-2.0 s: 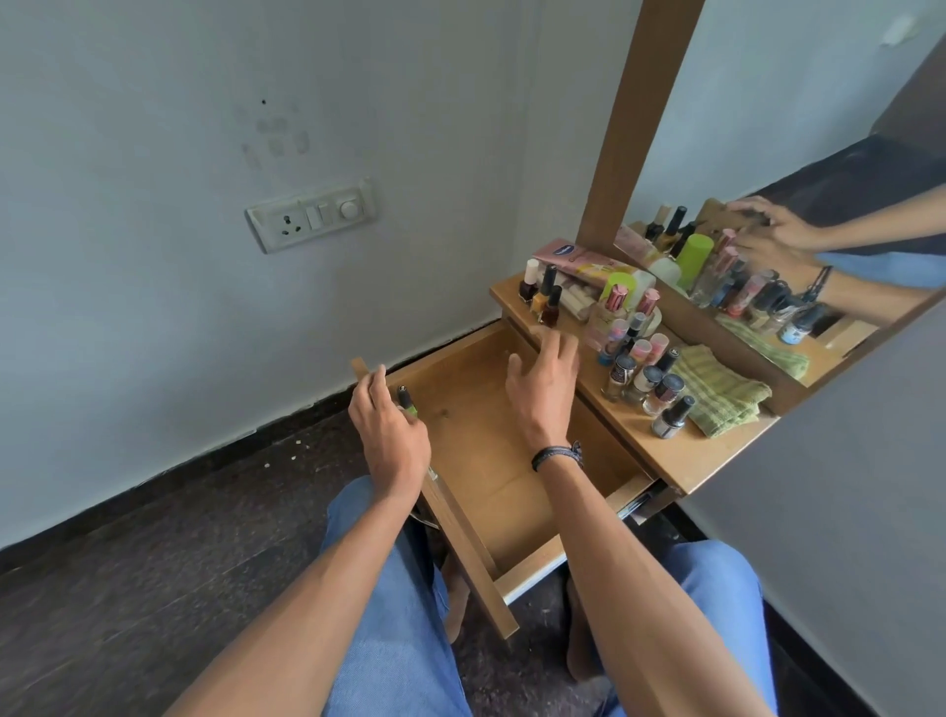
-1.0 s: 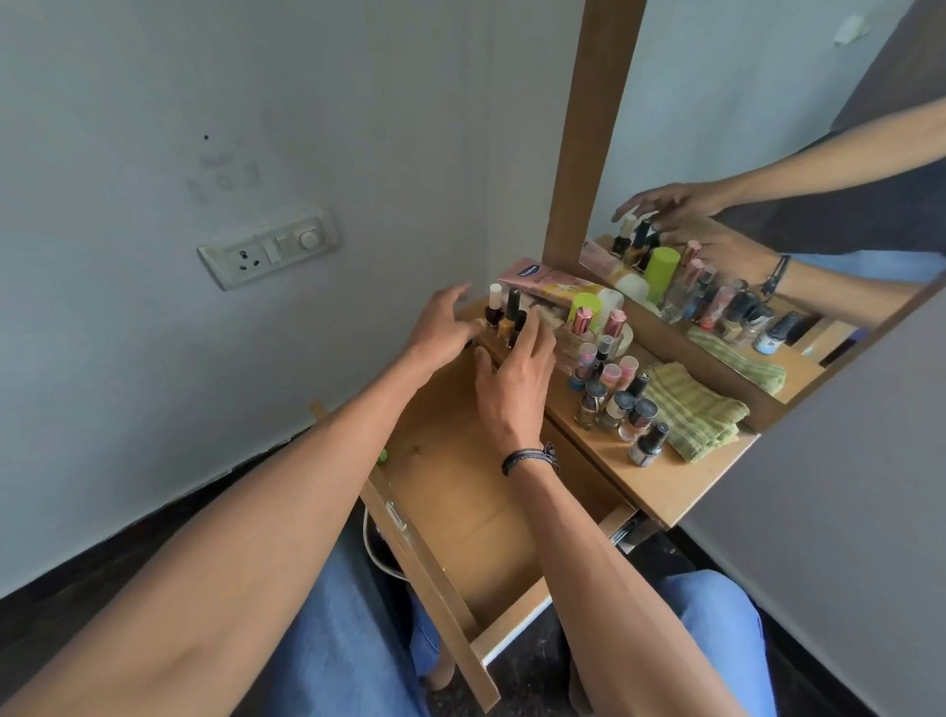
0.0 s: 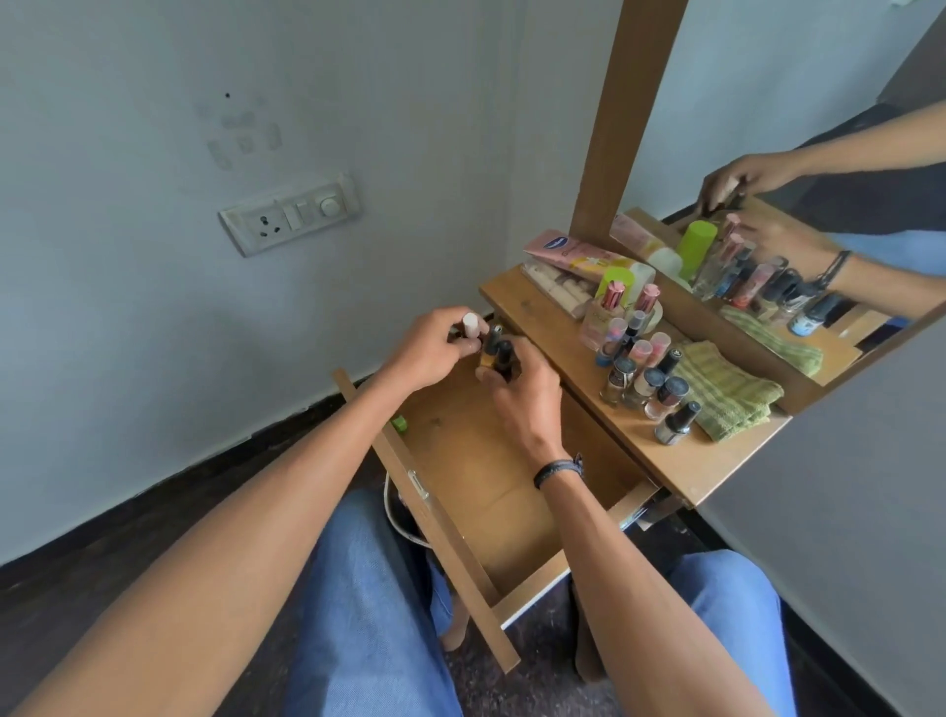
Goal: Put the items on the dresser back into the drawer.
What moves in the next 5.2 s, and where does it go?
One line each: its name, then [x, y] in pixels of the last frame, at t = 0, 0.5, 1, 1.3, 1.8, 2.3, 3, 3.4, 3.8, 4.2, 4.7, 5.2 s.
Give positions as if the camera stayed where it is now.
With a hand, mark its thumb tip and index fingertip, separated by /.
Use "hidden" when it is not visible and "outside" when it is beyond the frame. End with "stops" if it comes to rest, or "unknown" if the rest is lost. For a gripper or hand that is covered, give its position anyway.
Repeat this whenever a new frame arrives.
dark nail polish with white cap: [466, 327] [402, 354] [390, 354] [390, 353] [392, 354] [394, 355] [437, 388] [430, 414] [429, 408] stops
pair of amber nail polishes with black caps: [497, 352] [436, 411] [422, 410] [426, 406] [420, 402] [416, 399] hidden hidden hidden hidden [416, 410] [416, 410]
left hand: [476, 341]/[482, 334] [415, 360]/[419, 343] [399, 358]/[398, 345] [400, 360]/[397, 347] [401, 362]/[397, 350] [403, 362]/[399, 350] [448, 397]/[440, 382] [408, 377]/[418, 369] [407, 379]/[421, 375] [405, 375]/[419, 372] [410, 375]/[422, 373] [413, 375]/[422, 372]
right hand: [480, 370]/[495, 350] [432, 432]/[433, 412] [420, 425]/[416, 401] [426, 424]/[424, 394] [438, 417]/[431, 401] [430, 417]/[425, 408] [442, 410]/[446, 399] [438, 430]/[437, 421] [435, 426]/[431, 413] [440, 419]/[435, 409] [461, 425]/[450, 408] [442, 432]/[434, 417]

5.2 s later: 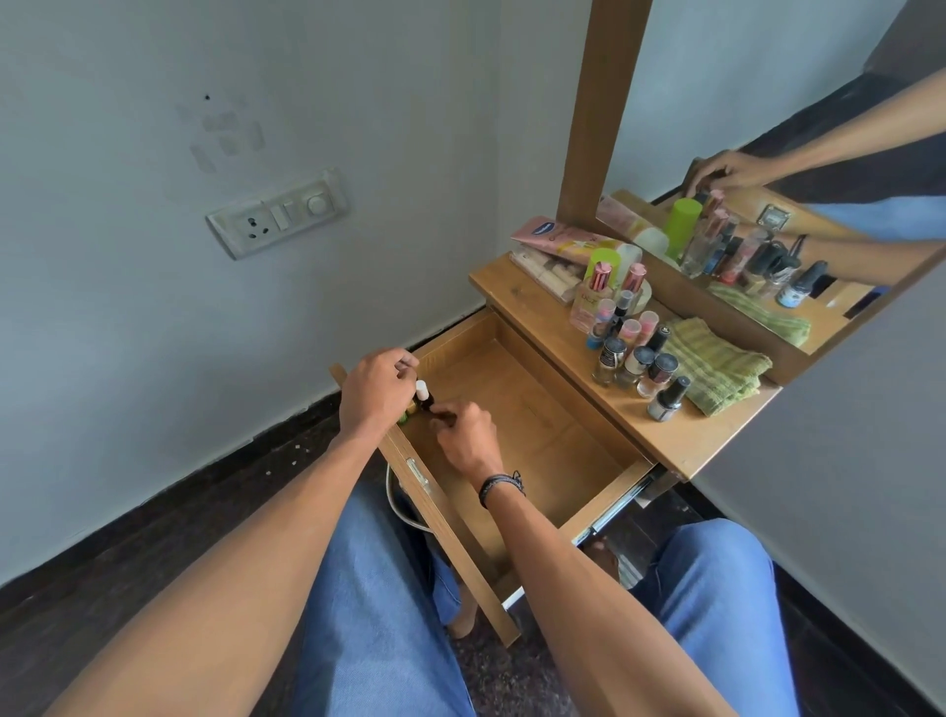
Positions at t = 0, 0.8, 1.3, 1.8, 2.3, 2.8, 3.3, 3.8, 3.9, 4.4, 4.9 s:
silver nail polish with black cap: [667, 399] [667, 399] [665, 397] [598, 417] [537, 411] [531, 392] stops
bunch of small glass bottles with dark caps: [633, 368] [633, 368] [633, 368] [633, 368] [633, 368] [633, 368] [633, 368] [637, 367] [637, 369] [629, 370] [599, 381]
left hand: [407, 369]/[416, 365] [461, 369]/[474, 352] [607, 417]/[625, 393] [556, 431]/[576, 403] [539, 417]/[539, 403] [532, 392]/[531, 381] [539, 378]/[541, 361] [617, 379]/[603, 340] [617, 382]/[605, 344] [621, 387]/[609, 354] [600, 396]/[586, 367]
right hand: [439, 423]/[430, 409] [686, 394]/[690, 380] [644, 413]/[673, 392] [587, 433]/[605, 412] [552, 436]/[542, 410] [561, 431]/[553, 411] [618, 427]/[616, 409] [648, 389]/[670, 360] [647, 390]/[670, 360] [633, 394]/[649, 364] [610, 403]/[618, 372]

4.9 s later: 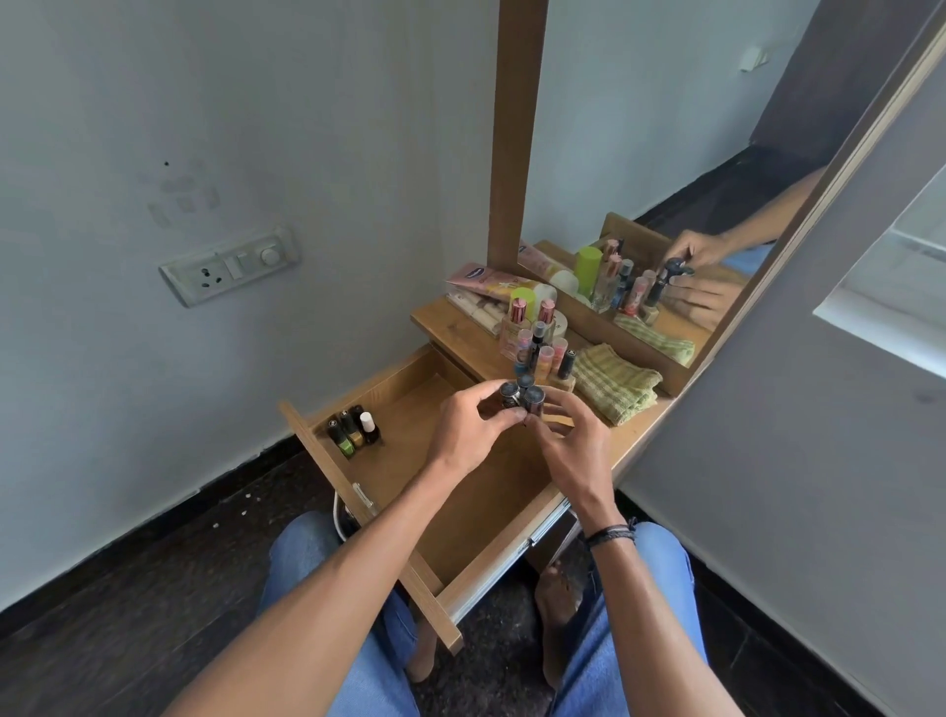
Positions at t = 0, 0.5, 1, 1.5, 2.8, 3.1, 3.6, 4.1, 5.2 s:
bunch of small glass bottles with dark caps: [522, 398] [423, 403] [428, 392] [434, 381] stops
wide beige nail polish with black cap: [563, 374] [563, 374] [563, 374] [563, 374] [563, 374] [563, 374] [563, 374] [565, 380] [365, 456]
left hand: [523, 411]/[512, 387] [425, 419]/[417, 394] [426, 399]/[424, 381] [422, 395]/[427, 375] [417, 402]/[423, 389] [428, 402]/[442, 386] [538, 388]/[534, 373] [537, 395]/[535, 370] [314, 444]/[320, 399]
right hand: [531, 416]/[537, 389] [431, 418]/[431, 396] [440, 401]/[435, 385] [442, 390]/[448, 370] [434, 419]/[447, 382] [481, 395]/[469, 381] [564, 392]/[572, 363] [557, 395]/[564, 379] [387, 471]/[366, 459]

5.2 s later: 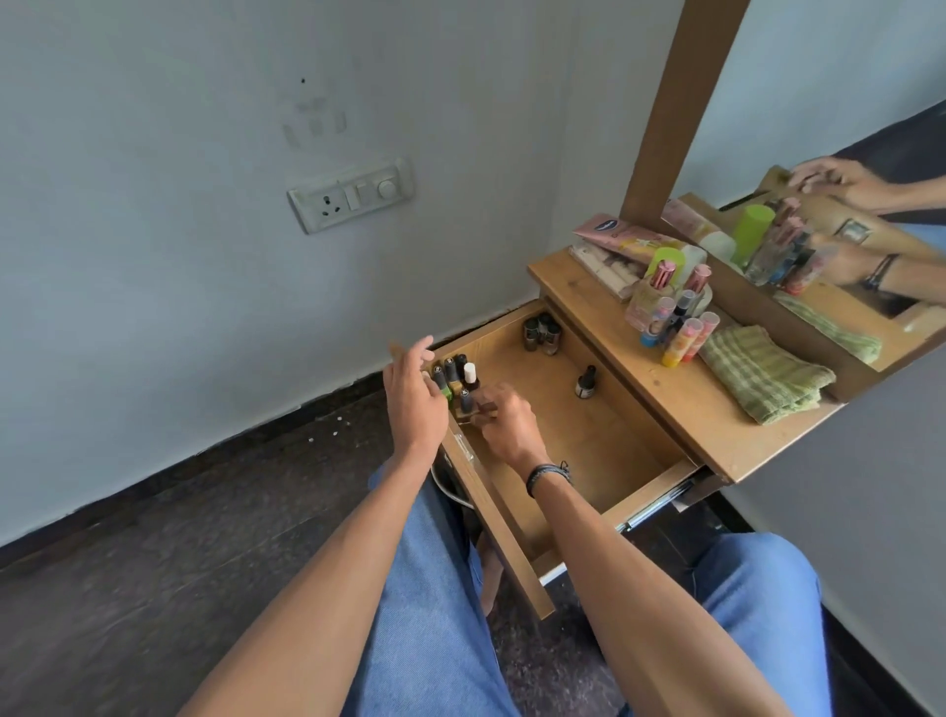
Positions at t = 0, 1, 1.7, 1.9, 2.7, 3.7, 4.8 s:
wide beige nail polish with black cap: [466, 407] [458, 389] stops
pair of yellow and pink lip balms: [689, 339] [689, 339] [689, 339] [689, 339] [689, 339] [676, 350] [507, 440]
left hand: [419, 387]/[429, 343] [427, 382]/[439, 343] [427, 380]/[440, 345] [425, 383]/[439, 347] [562, 365]/[570, 328] [674, 368]/[676, 345] [490, 446]/[497, 443]
right hand: [483, 425]/[464, 409] [468, 404]/[480, 380] [480, 412]/[490, 379] [499, 419]/[508, 388] [704, 385]/[713, 370] [686, 365]/[683, 347] [515, 455]/[515, 455]

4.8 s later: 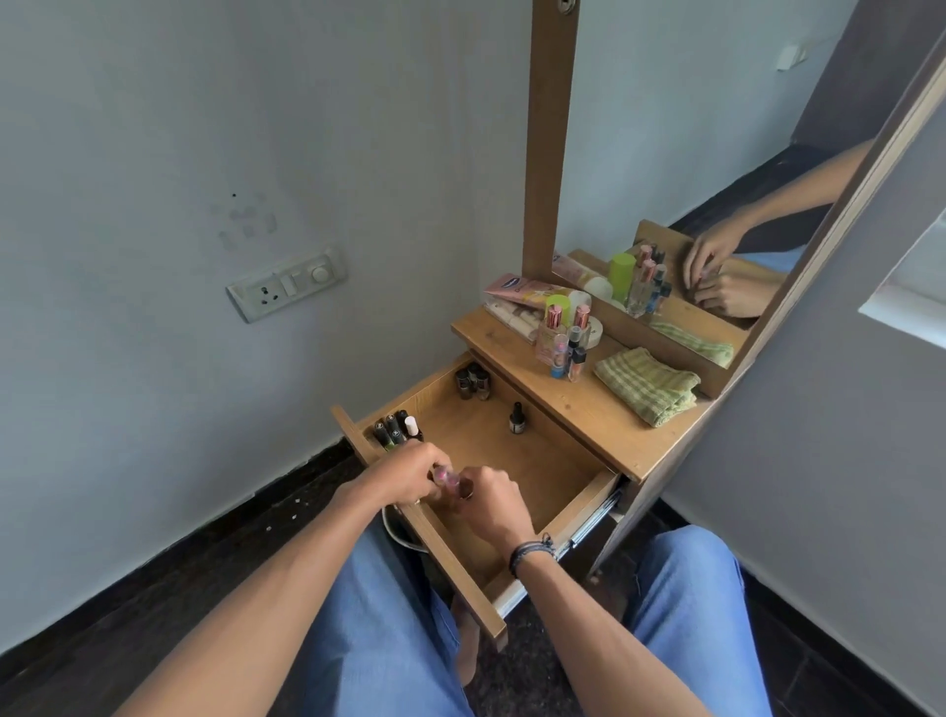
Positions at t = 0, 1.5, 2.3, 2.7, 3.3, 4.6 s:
pair of yellow and pink lip balms: [451, 482] [431, 501] stops
blue lip balm with pink cap: [559, 355] [559, 355] [559, 355] [563, 356] [558, 364] [503, 395]
left hand: [436, 491]/[442, 487] [411, 462]/[441, 454] [559, 368]/[551, 353] [573, 364]/[561, 358] [564, 368]/[563, 365] [503, 396]/[506, 391]
right hand: [460, 495]/[460, 496] [462, 494]/[450, 474] [565, 377]/[581, 340] [574, 376]/[579, 350] [573, 377]/[582, 358] [569, 379]/[574, 362]

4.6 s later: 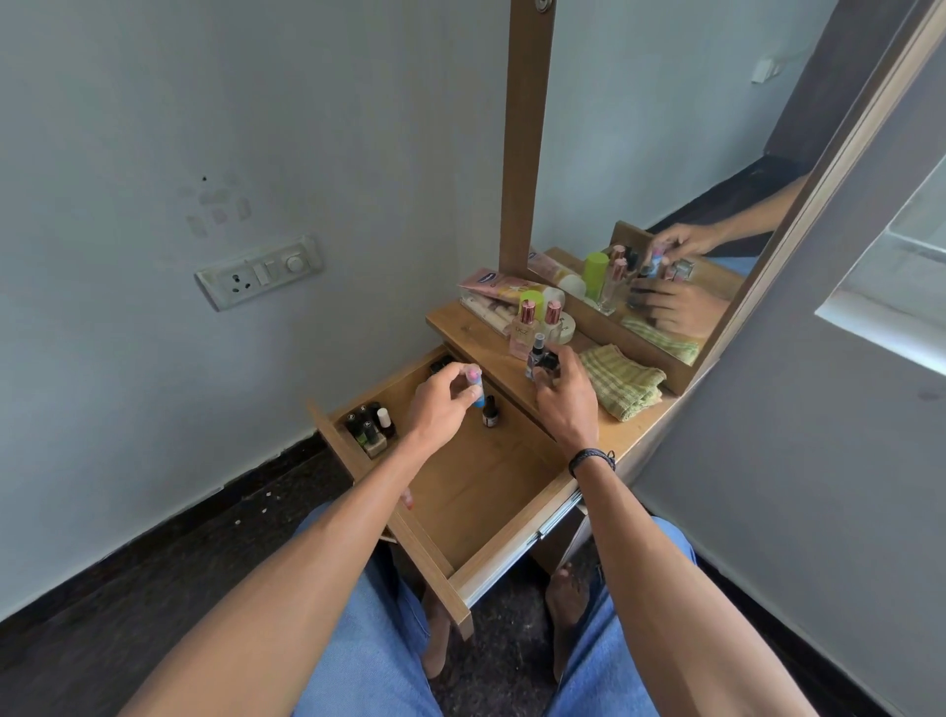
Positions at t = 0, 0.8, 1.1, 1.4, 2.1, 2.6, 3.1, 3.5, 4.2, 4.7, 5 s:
blue lip balm with pink cap: [476, 386] [423, 488] [414, 497] [415, 499] [415, 497] hidden hidden hidden [410, 502] stops
slim vial and small black-capped bottle: [542, 358] [545, 358] [545, 357] [545, 356] [544, 357] [545, 356] [547, 358] [547, 359] [547, 359] [542, 365] [476, 470]
left hand: [475, 387]/[478, 382] [423, 489]/[420, 479] [415, 495]/[419, 488] [425, 502]/[428, 485] [426, 513]/[425, 506] [417, 508]/[426, 510] [427, 515]/[433, 507] [432, 517]/[423, 512] [434, 456]/[432, 466] [402, 426]/[420, 416] [444, 467]/[453, 433]
right hand: [541, 372]/[547, 356] [544, 372]/[550, 356] [544, 372]/[551, 353] [542, 371]/[550, 354] [543, 372]/[551, 352] [543, 371]/[551, 351] [545, 372]/[553, 353] [546, 372]/[553, 356] [545, 372]/[552, 353] [537, 378]/[543, 359] [480, 485]/[470, 468]

